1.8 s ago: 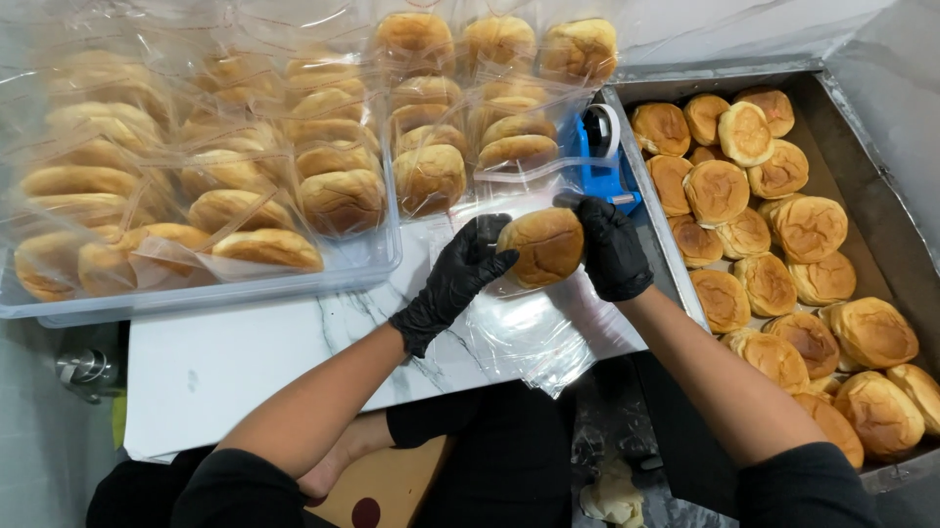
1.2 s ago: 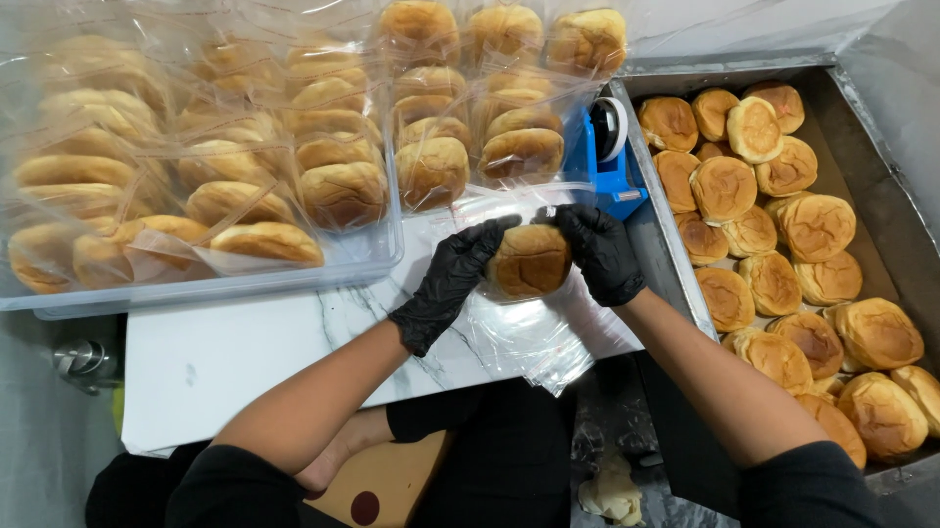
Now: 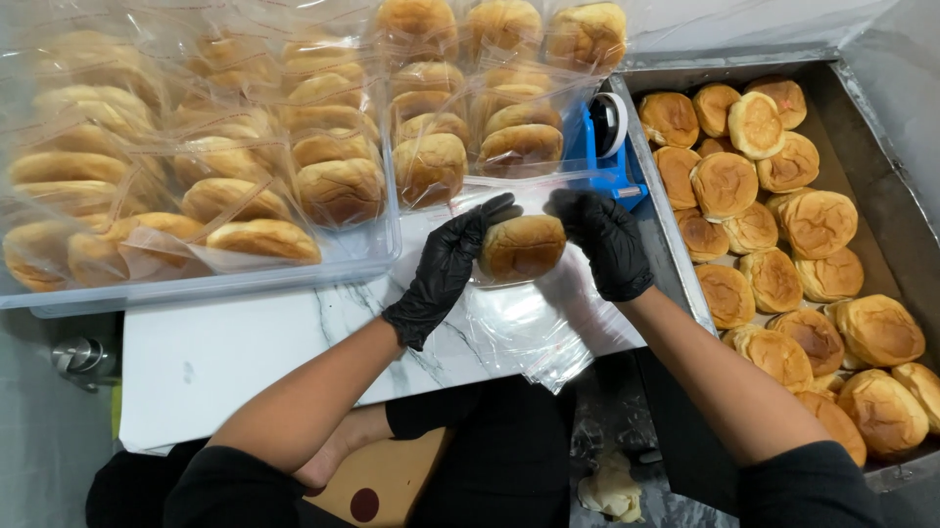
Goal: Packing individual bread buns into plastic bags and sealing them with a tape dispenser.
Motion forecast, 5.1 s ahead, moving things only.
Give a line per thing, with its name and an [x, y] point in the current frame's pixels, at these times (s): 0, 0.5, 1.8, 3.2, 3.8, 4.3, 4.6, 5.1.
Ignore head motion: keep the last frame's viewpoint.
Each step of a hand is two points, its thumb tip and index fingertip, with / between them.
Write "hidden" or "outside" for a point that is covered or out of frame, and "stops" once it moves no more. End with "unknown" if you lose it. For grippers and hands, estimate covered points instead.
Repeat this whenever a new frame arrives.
bun in clear plastic bag: [523, 246] [523, 242] [528, 267] [525, 246] [328, 188] [346, 211] [344, 200] [350, 198]
left hand: [488, 203]/[505, 192] [494, 211]/[507, 202] [432, 171]/[408, 141] [515, 261]/[500, 210] [317, 208]/[288, 161] [338, 224]/[325, 175] [325, 215]/[317, 169] [287, 149]/[269, 123]
right hand: [577, 195]/[561, 195] [595, 190]/[566, 190] [577, 186]/[552, 204] [603, 174]/[569, 180] [614, 171]/[527, 216] [592, 182]/[518, 225] [585, 187]/[516, 233] [571, 191]/[509, 235]

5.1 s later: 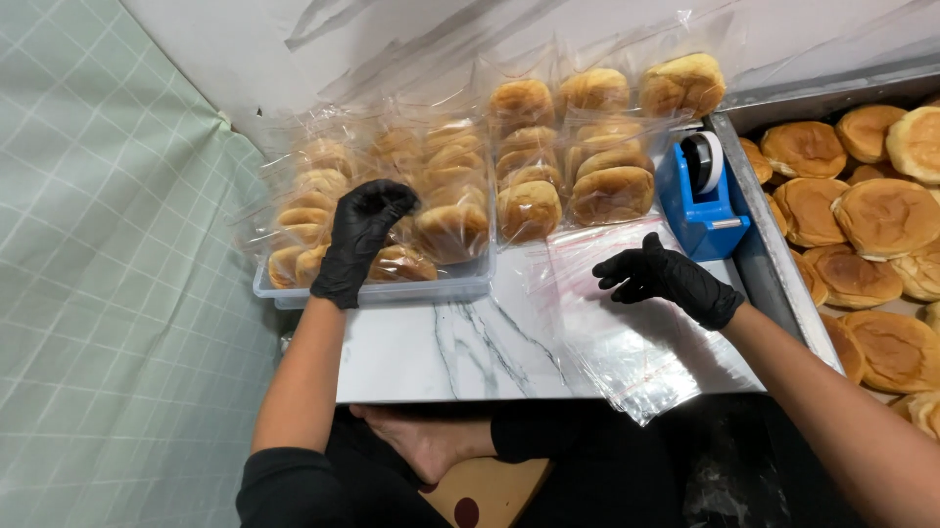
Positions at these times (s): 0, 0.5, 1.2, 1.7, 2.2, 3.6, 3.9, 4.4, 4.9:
left hand: [414, 201]/[404, 186] [418, 266]/[420, 251] [443, 318]/[442, 262] [450, 275]/[473, 251] [479, 249]/[495, 231] [493, 296]/[470, 274] [491, 293]/[472, 269] [521, 266]/[518, 237] [555, 249]/[555, 224]
right hand: [647, 226]/[594, 268] [622, 246]/[589, 275] [627, 243]/[591, 279] [626, 247]/[592, 279] [621, 253]/[593, 282] [615, 266]/[595, 284] stops

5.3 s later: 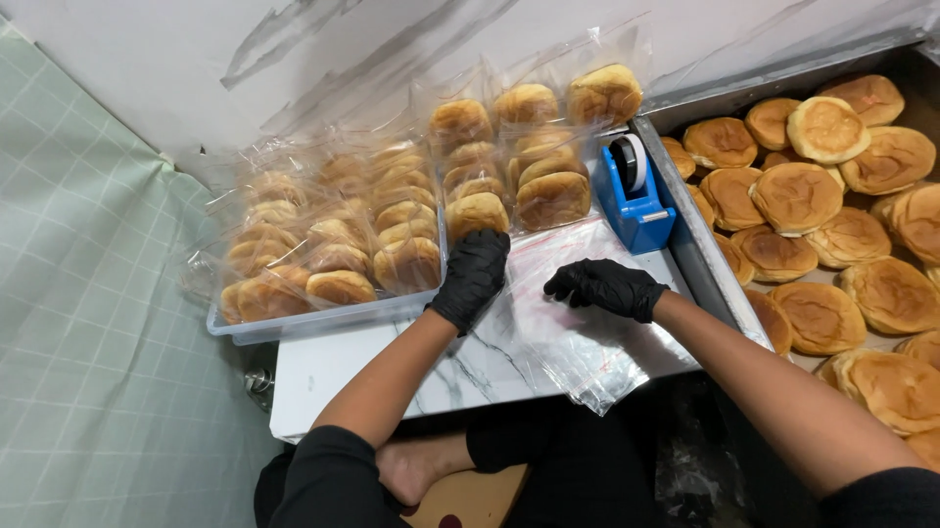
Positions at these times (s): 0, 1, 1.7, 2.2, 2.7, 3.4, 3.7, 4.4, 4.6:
clear plastic bag: [582, 314] [567, 313] [561, 301] [559, 284] [557, 294] [552, 305] stops
left hand: [504, 249]/[500, 243] [539, 345]/[528, 300] [538, 282]/[532, 260] [510, 258]/[513, 261] [504, 257]/[513, 269] [522, 266]/[522, 273] [524, 272]/[523, 279] [522, 266]/[519, 262] [519, 264]/[517, 270]
right hand: [556, 274]/[551, 294] [582, 304]/[565, 261] [584, 249]/[581, 218] [586, 238]/[599, 196] [579, 249]/[578, 228] [581, 252]/[579, 248] [578, 258]/[575, 252] [575, 249]/[570, 244] [572, 249]/[568, 245]

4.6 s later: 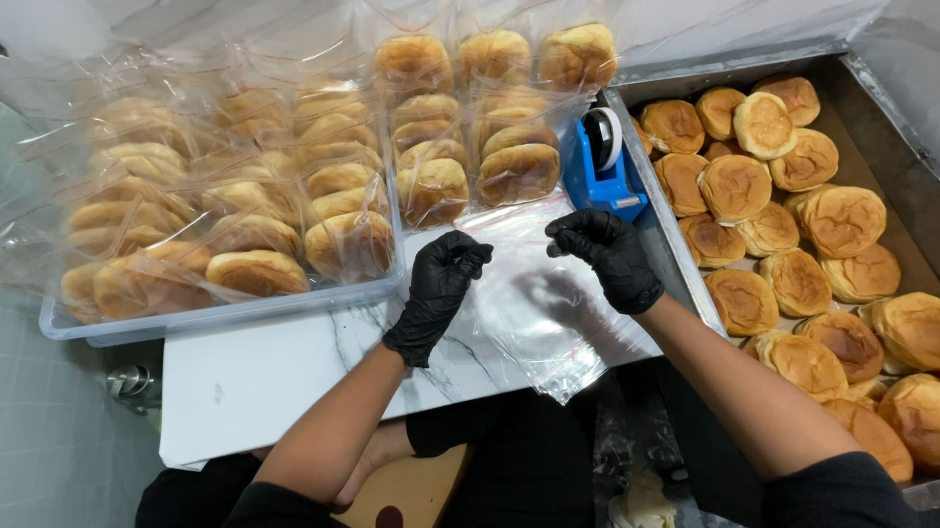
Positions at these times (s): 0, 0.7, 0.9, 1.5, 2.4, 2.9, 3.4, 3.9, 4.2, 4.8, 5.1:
clear plastic bag: [526, 296] [522, 297] [523, 297] [541, 314] [522, 272] [525, 298] [526, 326] [525, 325] [522, 324] [523, 311] [517, 309]
left hand: [491, 242]/[487, 250] [465, 229]/[480, 250] [469, 230]/[485, 246] [512, 270]/[513, 258] [487, 243]/[473, 217] [498, 252]/[490, 233] [500, 250]/[501, 251] [486, 245]/[495, 254] [476, 248]/[486, 258] [472, 236]/[479, 249] [461, 233]/[468, 246]
right hand: [557, 230]/[550, 225] [540, 251]/[541, 240] [546, 237]/[543, 244] [508, 318]/[525, 228] [551, 245]/[552, 214] [549, 244]/[543, 228] [550, 239]/[539, 244] [569, 231]/[553, 241] [562, 234]/[544, 242] [567, 225]/[548, 228] [542, 261]/[540, 243]

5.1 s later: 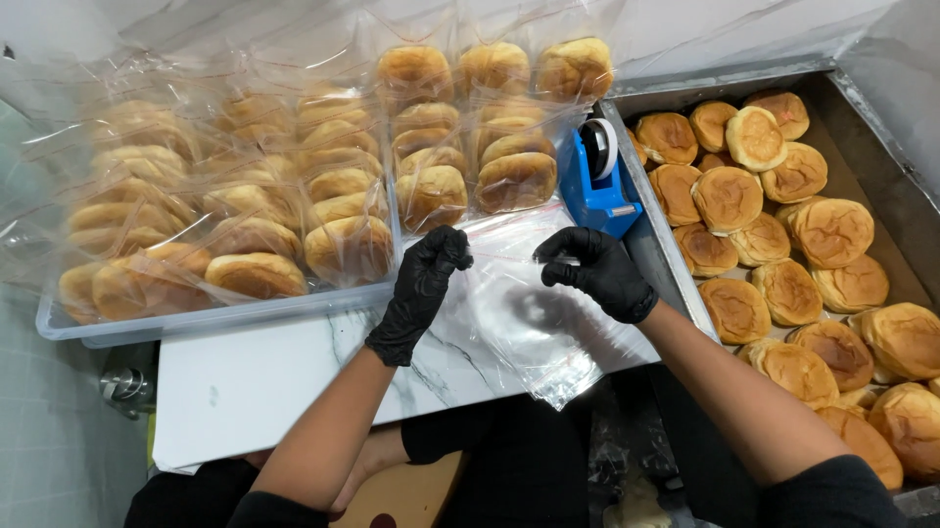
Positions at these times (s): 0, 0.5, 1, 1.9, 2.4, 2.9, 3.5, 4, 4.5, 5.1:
clear plastic bag: [514, 315] [523, 313] [527, 314] [513, 331] [517, 316] [529, 295] [530, 303] [533, 331] [503, 335] [530, 320]
left hand: [460, 239]/[467, 252] [475, 253]/[486, 257] [487, 261]/[500, 275] [479, 243]/[487, 285] [478, 246]/[493, 269] [492, 263]/[480, 226] [460, 237]/[490, 223] [476, 262]/[492, 249] [478, 258]/[481, 265] [490, 273]/[493, 272]
right hand: [539, 268]/[538, 250] [553, 242]/[545, 243] [540, 269]/[537, 267] [550, 273]/[540, 283] [540, 285]/[547, 316] [568, 228]/[565, 226] [573, 229]/[559, 267] [558, 250]/[557, 295] [528, 275]/[532, 304] [559, 250]/[549, 270]

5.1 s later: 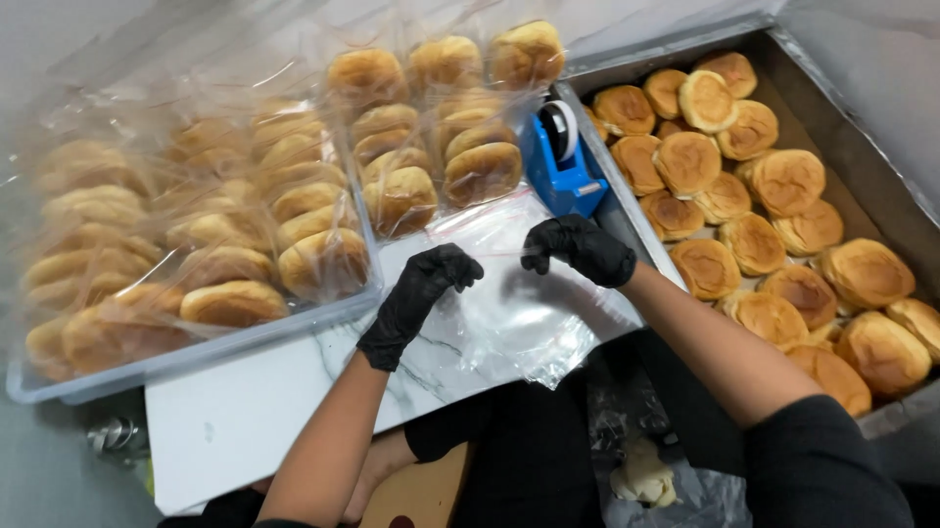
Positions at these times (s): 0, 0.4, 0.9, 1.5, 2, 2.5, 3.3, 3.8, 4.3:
clear plastic bag: [511, 305] [515, 302] [505, 311] [502, 302] [505, 297] [499, 309] [495, 359] [501, 333] [495, 308]
round golden bun: [789, 180] [789, 180] [789, 180] [779, 189] [777, 185] [759, 185] [510, 221] [486, 229] [478, 249]
left hand: [466, 264]/[469, 263] [474, 264]/[482, 272] [468, 287]/[474, 288] [465, 273]/[462, 294] [467, 270]/[465, 290] [447, 258]/[464, 268] [467, 276]/[482, 289] [470, 274]/[472, 295] [451, 262]/[453, 283]
right hand: [530, 233]/[523, 253] [571, 192]/[558, 199] [870, 258]/[842, 267] [792, 189]/[827, 199] [782, 181]/[826, 201] [732, 167]/[751, 169] [523, 196]/[526, 166] [509, 222]/[517, 164] [505, 228]/[496, 193]

